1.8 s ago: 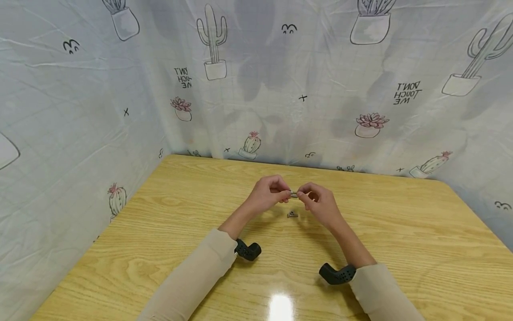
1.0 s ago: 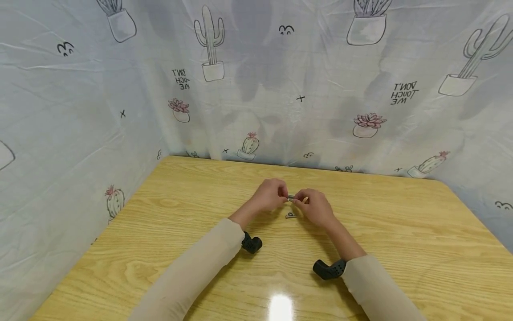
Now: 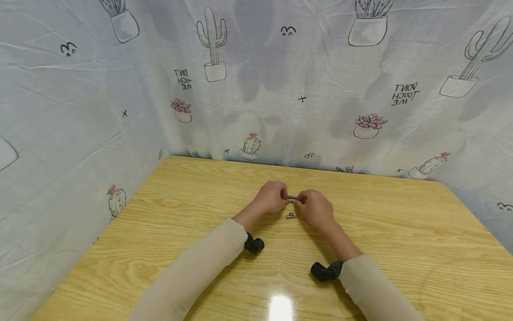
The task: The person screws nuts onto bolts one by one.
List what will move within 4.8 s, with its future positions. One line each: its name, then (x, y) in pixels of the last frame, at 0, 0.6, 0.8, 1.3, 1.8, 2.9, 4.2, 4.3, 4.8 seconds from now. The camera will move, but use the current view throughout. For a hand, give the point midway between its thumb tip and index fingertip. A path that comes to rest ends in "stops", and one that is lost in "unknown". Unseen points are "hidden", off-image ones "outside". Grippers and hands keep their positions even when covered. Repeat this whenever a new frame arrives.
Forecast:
small thin metal bolt: (291, 218) (292, 218) (292, 218) (283, 211) (283, 207) (292, 197) (287, 201) stops
small metal nut: (291, 214) (291, 214) (291, 214) (291, 213) (291, 212) (297, 197) (292, 203) (292, 203) (296, 201)
left hand: (285, 203) (287, 221) (286, 221) (277, 210) (277, 207) (285, 200) stops
right hand: (294, 205) (299, 209) (298, 211) (289, 217) (290, 214) (295, 200) stops

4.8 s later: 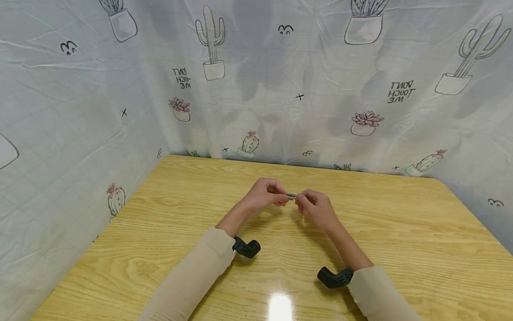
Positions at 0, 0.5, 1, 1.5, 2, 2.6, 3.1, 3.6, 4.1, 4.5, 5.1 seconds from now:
left hand: (286, 198) (282, 191) (282, 188) (283, 190) stops
right hand: (295, 200) (291, 193) (292, 190) (291, 192) stops

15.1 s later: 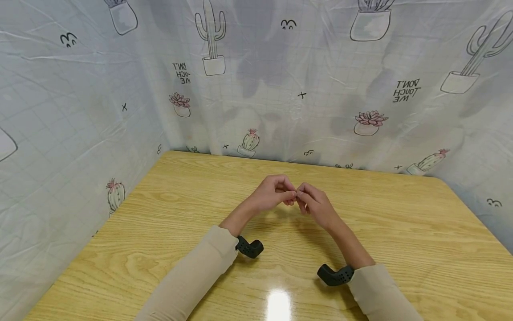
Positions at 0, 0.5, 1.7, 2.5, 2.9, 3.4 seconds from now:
small thin metal bolt: (297, 193) (297, 193) (294, 188) (289, 196) stops
left hand: (293, 194) (293, 194) (287, 188) (284, 197) stops

